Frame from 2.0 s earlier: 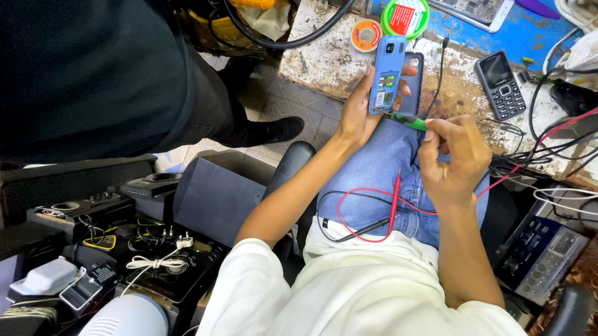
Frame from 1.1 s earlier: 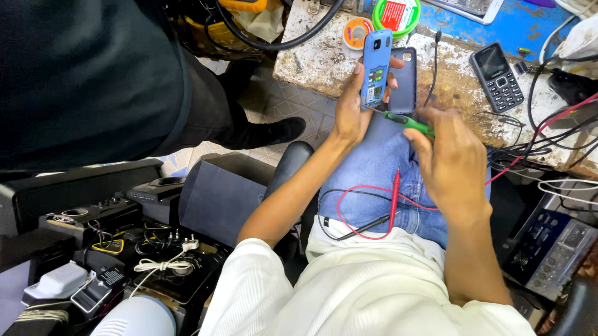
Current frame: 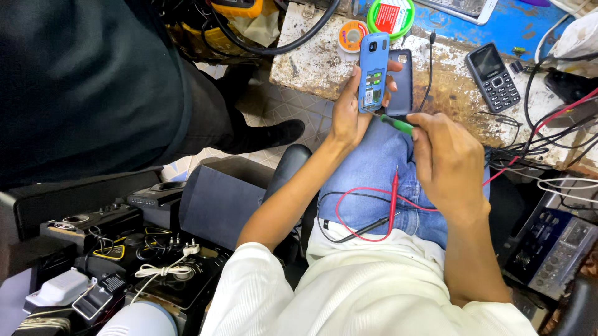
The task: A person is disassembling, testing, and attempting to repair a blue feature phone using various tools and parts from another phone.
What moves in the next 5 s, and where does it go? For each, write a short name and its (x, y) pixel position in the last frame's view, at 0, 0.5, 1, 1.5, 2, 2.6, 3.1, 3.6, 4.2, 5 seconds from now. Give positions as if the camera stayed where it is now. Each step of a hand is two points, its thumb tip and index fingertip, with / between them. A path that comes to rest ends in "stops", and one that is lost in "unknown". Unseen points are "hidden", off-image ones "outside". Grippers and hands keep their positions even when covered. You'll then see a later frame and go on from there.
green screwdriver: (401, 125) (405, 120) (408, 119) (408, 116) (403, 122) (405, 121) (419, 117) (418, 105) (410, 103) (439, 122)
left hand: (357, 67)/(390, 60) (358, 67)/(389, 60) (356, 66)/(389, 60) (354, 66)/(386, 58) (352, 67)/(383, 59) (351, 67)/(382, 59) (357, 70)/(371, 51) (376, 76)/(352, 41) (381, 79)/(347, 48) (355, 73)/(384, 63)
right hand: (418, 130)/(412, 121) (422, 130)/(415, 118) (428, 128)/(422, 117) (427, 125)/(420, 113) (415, 133)/(409, 116) (420, 127)/(414, 122) (428, 123)/(433, 123) (405, 99)/(400, 93) (403, 103)/(395, 91) (462, 119)/(447, 108)

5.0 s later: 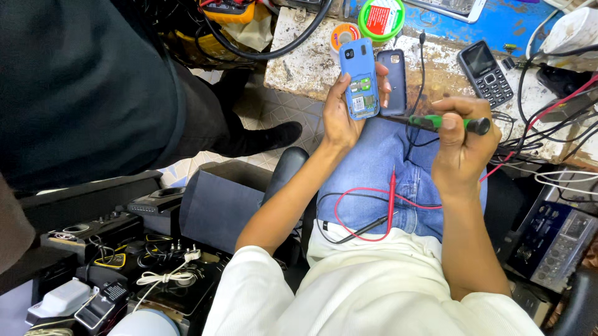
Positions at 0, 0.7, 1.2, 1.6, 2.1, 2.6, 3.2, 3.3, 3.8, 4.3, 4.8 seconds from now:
blue feature phone: (359, 79) (355, 78) (354, 78) (356, 79) (357, 79) (355, 79) (357, 78) (356, 78) (358, 78) (386, 110) (381, 102)
green screwdriver: (432, 122) (415, 117) (408, 116) (399, 113) (407, 116) (408, 113) (412, 113) (407, 115) (419, 108) (438, 99) (440, 116)
left hand: (347, 75)/(376, 65) (343, 73)/(369, 60) (346, 74)/(371, 68) (350, 76)/(372, 71) (350, 75)/(372, 69) (348, 75)/(371, 68) (349, 74)/(372, 68) (348, 73)/(372, 68) (350, 73)/(374, 67) (397, 103)/(408, 99) (364, 80)/(402, 72)
right hand: (454, 119)/(439, 107) (424, 113)/(437, 113) (410, 119)/(414, 115) (419, 122)/(404, 114) (407, 120)/(418, 108) (426, 124)/(415, 107) (414, 122)/(420, 96) (416, 116)/(423, 106) (439, 116)/(438, 104) (456, 112)/(453, 97) (462, 123)/(459, 122)

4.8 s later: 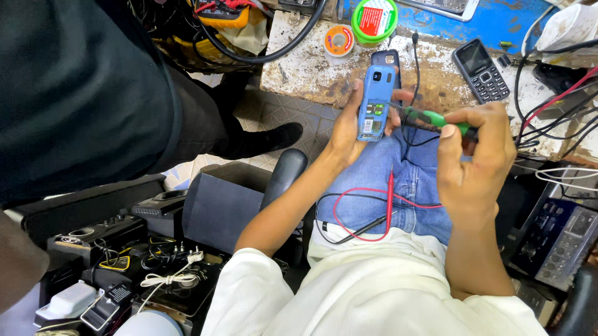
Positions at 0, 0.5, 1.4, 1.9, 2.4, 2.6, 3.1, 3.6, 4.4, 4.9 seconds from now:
green screwdriver: (432, 118) (413, 131) (418, 129) (411, 131) (411, 129) (410, 124) (411, 120) (414, 119) (440, 114) (435, 131)
left hand: (358, 82)/(396, 73) (361, 85)/(392, 67) (357, 85)/(387, 59) (357, 85)/(386, 61) (356, 84)/(387, 62) (355, 83)/(388, 66) (359, 82)/(393, 75) (361, 84)/(380, 61) (362, 84)/(402, 91) (353, 88)/(389, 64)
right hand: (454, 124)/(452, 123) (426, 135)/(421, 132) (413, 139)/(428, 105) (426, 133)/(420, 125) (431, 126)/(423, 122) (418, 129)/(425, 123) (423, 127)/(426, 112) (434, 127)/(430, 119) (457, 118)/(454, 117) (459, 134)/(454, 133)

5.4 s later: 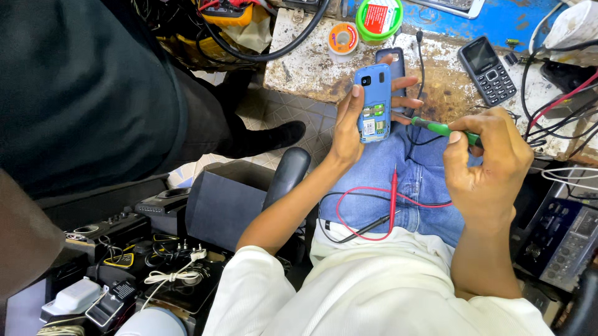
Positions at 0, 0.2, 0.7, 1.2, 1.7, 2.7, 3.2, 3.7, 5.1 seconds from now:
blue feature phone: (374, 103) (372, 102) (367, 100) (369, 101) (365, 99) (366, 99) (363, 96) (381, 110) (386, 111)
green screwdriver: (438, 128) (436, 126) (421, 125) (418, 125) (413, 125) (419, 119) (429, 114) (436, 106) (452, 106)
left hand: (359, 87)/(390, 59) (358, 88)/(387, 57) (355, 90)/(375, 58) (355, 90)/(378, 58) (351, 85)/(373, 56) (352, 84)/(375, 58) (346, 81)/(372, 58) (382, 88)/(412, 90) (380, 99)/(405, 70)
right hand: (462, 130)/(457, 131) (458, 131)/(454, 131) (424, 133)/(435, 113) (429, 130)/(431, 131) (421, 129)/(427, 126) (418, 132)/(434, 117) (446, 126)/(445, 117) (451, 120)/(449, 107) (464, 120)/(479, 92)

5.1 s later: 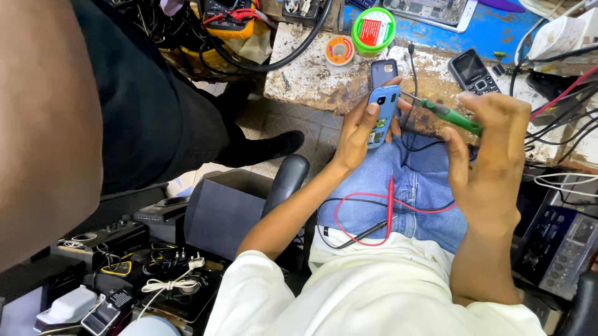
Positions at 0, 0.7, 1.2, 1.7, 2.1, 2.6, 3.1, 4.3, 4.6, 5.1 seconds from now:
green screwdriver: (442, 111) (441, 115) (442, 111) (435, 105) (428, 108) (432, 119) (421, 119) (428, 114) (428, 113) (430, 108)
left hand: (375, 105)/(398, 79) (376, 103)/(398, 80) (376, 102)/(397, 81) (376, 94)/(403, 95) (372, 91)/(402, 92) (383, 105)/(401, 79) (384, 106)/(392, 78) (382, 105)/(389, 76) stops
right hand: (453, 124)/(466, 98) (469, 123)/(461, 116) (462, 115)/(462, 114) (450, 114)/(446, 108) (442, 118)/(439, 109) (452, 128)/(449, 127) (438, 127)/(436, 120) (457, 118)/(455, 115) (455, 114)/(448, 114) (459, 110)/(456, 107)

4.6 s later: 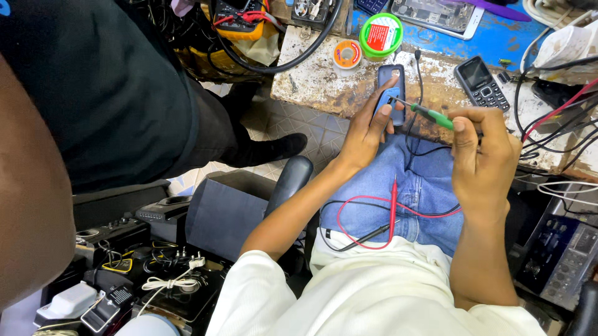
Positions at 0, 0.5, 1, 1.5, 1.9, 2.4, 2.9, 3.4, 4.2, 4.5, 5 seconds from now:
blue feature phone: (386, 109) (386, 109) (380, 117) (378, 118) (378, 117) (369, 115) (346, 114) (343, 114) (343, 114) (350, 117) (369, 122)
green screwdriver: (435, 116) (436, 112) (442, 105) (445, 108) (450, 105) (446, 75) (450, 79) stops
left hand: (388, 107)/(394, 78) (386, 105)/(390, 78) (382, 97)/(392, 76) (376, 92)/(408, 105) (373, 91)/(398, 88) (381, 103)/(384, 88) (345, 95)/(348, 86) (345, 98)/(341, 87) (347, 99)/(343, 88) (357, 107)/(350, 101) (386, 114)/(375, 105)
right hand: (461, 117)/(454, 118) (465, 114)/(461, 111) (465, 114)/(460, 108) (465, 116)/(460, 110) (467, 113)/(461, 107) (432, 113)/(433, 95) (368, 140)/(360, 132) (365, 140)/(356, 133) (367, 138)/(360, 133) (375, 137)/(369, 133) (387, 128)/(381, 124)

